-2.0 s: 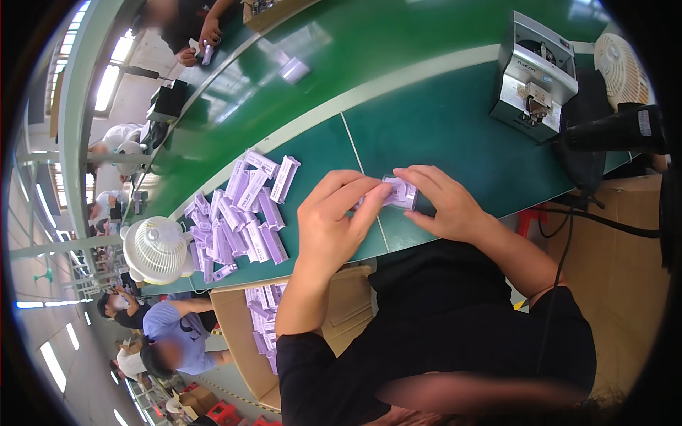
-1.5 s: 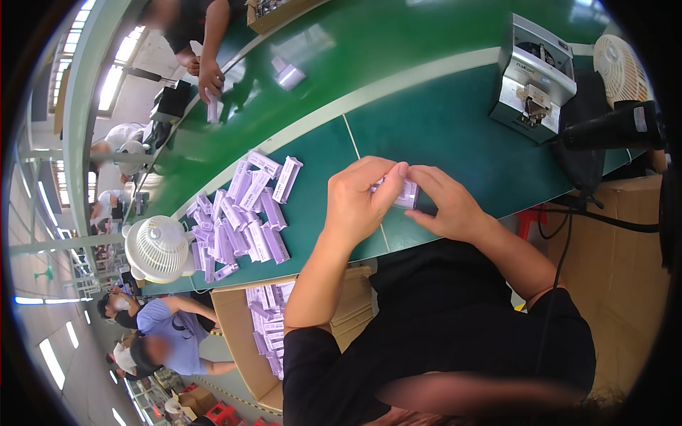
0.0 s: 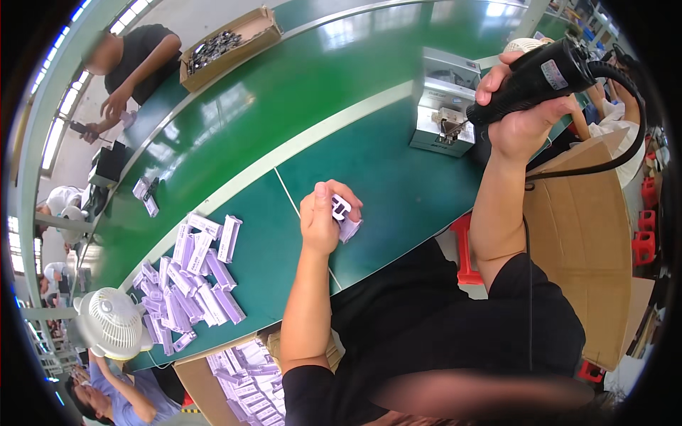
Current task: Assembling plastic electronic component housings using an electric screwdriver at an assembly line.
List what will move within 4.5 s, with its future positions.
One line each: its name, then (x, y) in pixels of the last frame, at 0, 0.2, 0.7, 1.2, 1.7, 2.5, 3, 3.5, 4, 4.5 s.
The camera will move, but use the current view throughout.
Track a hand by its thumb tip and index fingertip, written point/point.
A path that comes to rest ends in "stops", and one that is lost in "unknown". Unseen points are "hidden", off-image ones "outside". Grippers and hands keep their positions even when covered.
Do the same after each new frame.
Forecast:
black electric screwdriver: (535, 81) (519, 74) (517, 62) (312, 93) (312, 99) (237, 203) (272, 183) (449, 133) (513, 123) (513, 123)
long purple handle housing: (340, 209) (334, 211) (335, 212) (337, 214) (342, 213) (316, 231) (329, 224) (316, 196) (260, 109) (233, 102)
round purple motor housing: (348, 228) (341, 231) (340, 241) (342, 242) (353, 229) (310, 267) (326, 273) (327, 249) (274, 142) (249, 119)
left hand: (315, 183)/(354, 201) (311, 182)/(353, 201) (313, 176)/(355, 195) (314, 180)/(356, 198) (322, 189)/(345, 188) (317, 173)/(358, 197) (318, 167)/(358, 191) (350, 181)/(336, 158) (280, 113)/(260, 101) (257, 111)/(228, 95)
right hand: (580, 115)/(498, 50) (571, 100)/(485, 40) unknown

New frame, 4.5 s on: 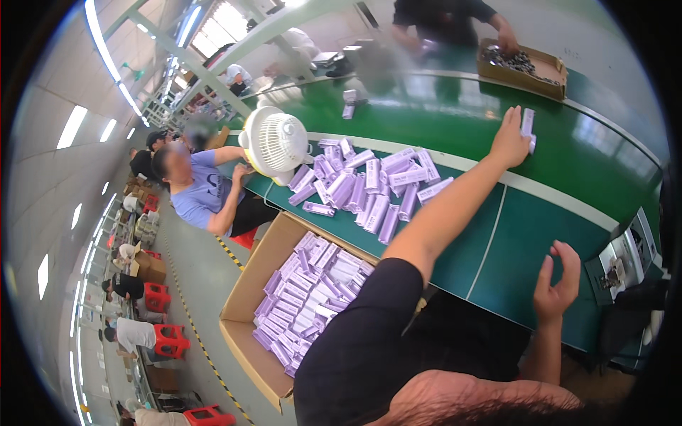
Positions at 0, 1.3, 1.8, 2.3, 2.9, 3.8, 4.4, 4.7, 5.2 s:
long purple handle housing: (527, 121) (479, 122) (479, 122) (479, 122) (479, 122) (479, 122) hidden hidden hidden
round purple motor housing: (531, 144) (473, 138) (473, 138) (473, 138) (473, 138) (473, 138) hidden hidden hidden
left hand: (531, 143)/(522, 112) (342, 323)/(324, 293) (347, 324)/(334, 297) (346, 321)/(338, 298) (344, 318)/(339, 293) (343, 306)/(338, 295) (335, 296)/(336, 289) (343, 288)/(336, 286) (351, 284)/(341, 284)
right hand: (555, 261)/(562, 245) (494, 214)/(495, 206) (494, 213)/(494, 205) (494, 213)/(494, 206) (493, 214)/(493, 208) stops

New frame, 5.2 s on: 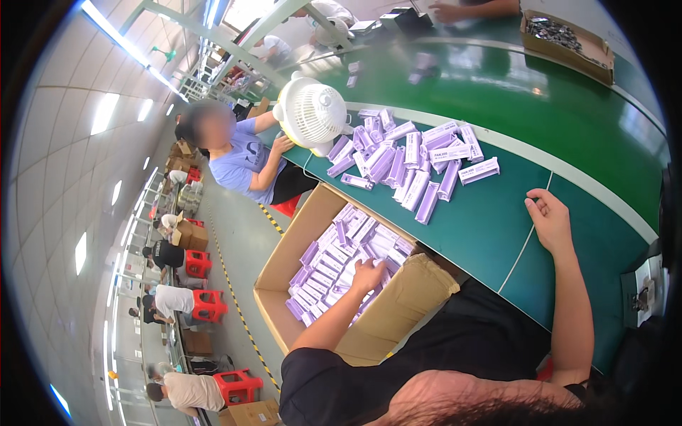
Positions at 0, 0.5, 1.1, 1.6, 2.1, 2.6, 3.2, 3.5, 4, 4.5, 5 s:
handful of purple handle housings: (373, 268) (376, 272) (357, 265) (429, 200) (478, 200) (480, 210) stops
left hand: (383, 262)/(375, 260) (388, 275)/(373, 264) (364, 263)/(354, 251) (426, 223)/(426, 205) (477, 213)/(483, 197) (454, 185)/(440, 157) (388, 258)/(370, 250) (387, 260)/(375, 250) (392, 255)/(379, 245) (393, 258)/(385, 250) (384, 256)/(375, 249)
right hand: (530, 202)/(531, 197) (528, 203)/(531, 198) (528, 204)/(530, 198) (526, 203)/(528, 196) (528, 203)/(529, 198) (528, 206)/(530, 200) (520, 203)/(522, 198) (521, 206)/(522, 195) (474, 242)/(465, 210) (505, 226)/(503, 205) (506, 226)/(503, 208)

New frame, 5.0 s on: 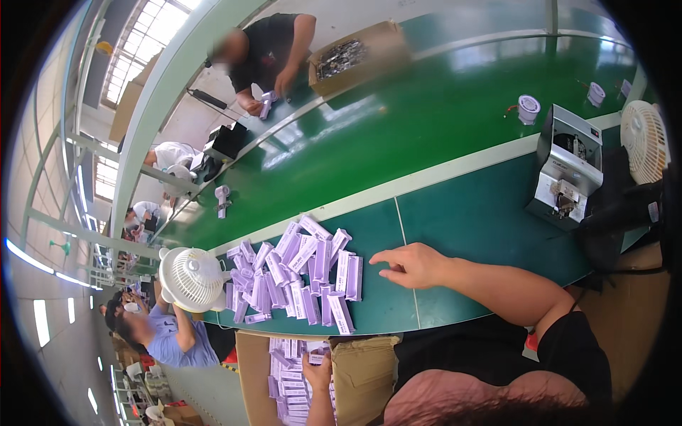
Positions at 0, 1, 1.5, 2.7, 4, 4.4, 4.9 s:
handful of purple handle housings: (317, 356) (264, 350) (383, 250) hidden hidden hidden hidden
round purple motor housing: (529, 108) (529, 108) (529, 108) (475, 129) (426, 239) (443, 218) (472, 208)
left hand: (326, 353)/(316, 353) (268, 339)/(252, 340) (393, 244)/(377, 222) (405, 201)/(391, 193) (391, 206)/(377, 198) (372, 208)/(368, 199) (384, 214)/(379, 201)
right hand: (385, 276)/(374, 263) (384, 271)/(375, 260) (425, 184)/(423, 167) (466, 102)/(468, 87) (451, 227)/(445, 212) (447, 211)/(448, 206) (446, 217)/(449, 212)

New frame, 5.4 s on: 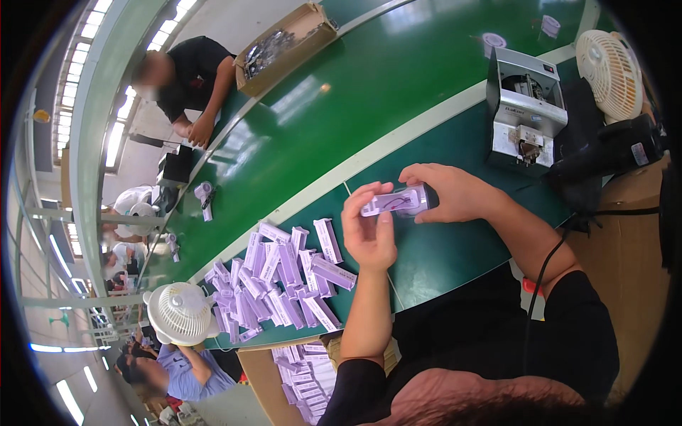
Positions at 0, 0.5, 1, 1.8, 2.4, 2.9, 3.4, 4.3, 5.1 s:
black electric screwdriver: (616, 151) hidden hidden (639, 142) (615, 110) (551, 150) (397, 184) (346, 66) (410, 94)
long purple handle housing: (388, 202) (403, 215) (404, 183) (416, 190) (429, 184) (426, 188) (428, 187) (429, 197) (428, 189)
round purple motor housing: (420, 198) (429, 202) (409, 211) (430, 214) (437, 212) (431, 216) (432, 215) (439, 212) (431, 215)
left hand: (386, 212)/(369, 191) (421, 202)/(410, 177) (411, 170)/(418, 155) (410, 181)/(430, 174) (420, 174)/(440, 169) (419, 173)/(443, 173) (419, 174)/(442, 173) (414, 179)/(432, 169) (421, 169)/(441, 171)
right hand: (423, 218)/(409, 183) (427, 213)/(414, 183) (560, 156)/(566, 143) (658, 172)/(620, 79) (591, 101)/(582, 66) unknown

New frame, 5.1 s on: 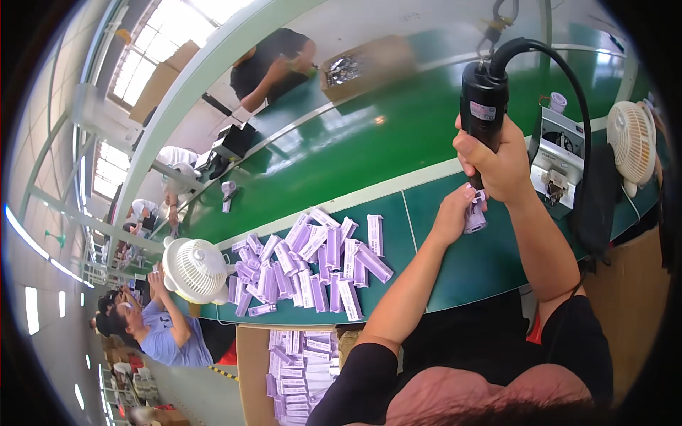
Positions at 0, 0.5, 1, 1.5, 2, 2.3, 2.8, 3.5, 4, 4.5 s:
black electric screwdriver: (483, 117) (473, 120) (633, 173) (610, 185) (613, 193) stops
long purple handle housing: (475, 200) (475, 204) (445, 148) (386, 115) (388, 125) stops
round purple motor housing: (474, 220) (476, 231) (451, 178) (403, 140) (394, 141) stops
round purple motor housing: (518, 116) (518, 116) (518, 116) (518, 116) (464, 138) (492, 208) (499, 230) (509, 227) (510, 224) (525, 230)
long purple handle housing: (375, 235) (375, 235) (375, 235) (375, 235) (375, 235) (375, 235) (376, 236) (436, 238) (456, 233) (470, 233)
left hand: (470, 188)/(484, 196) (466, 183)/(482, 192) (440, 130)/(446, 144) (381, 103)/(364, 111) (468, 153)/(456, 129) (478, 223)/(484, 182) (380, 240)/(368, 220) (433, 245)/(439, 225) (450, 238)/(452, 225) (471, 228)/(463, 218)
right hand: (453, 141)/(456, 122) (451, 134)/(448, 114) (622, 157)/(617, 132) (585, 185)/(607, 164) (526, 221)/(535, 203) (483, 226)/(495, 192) (487, 259)/(489, 229) (483, 239)/(484, 233) (481, 243)/(483, 237) (485, 250)/(491, 230)

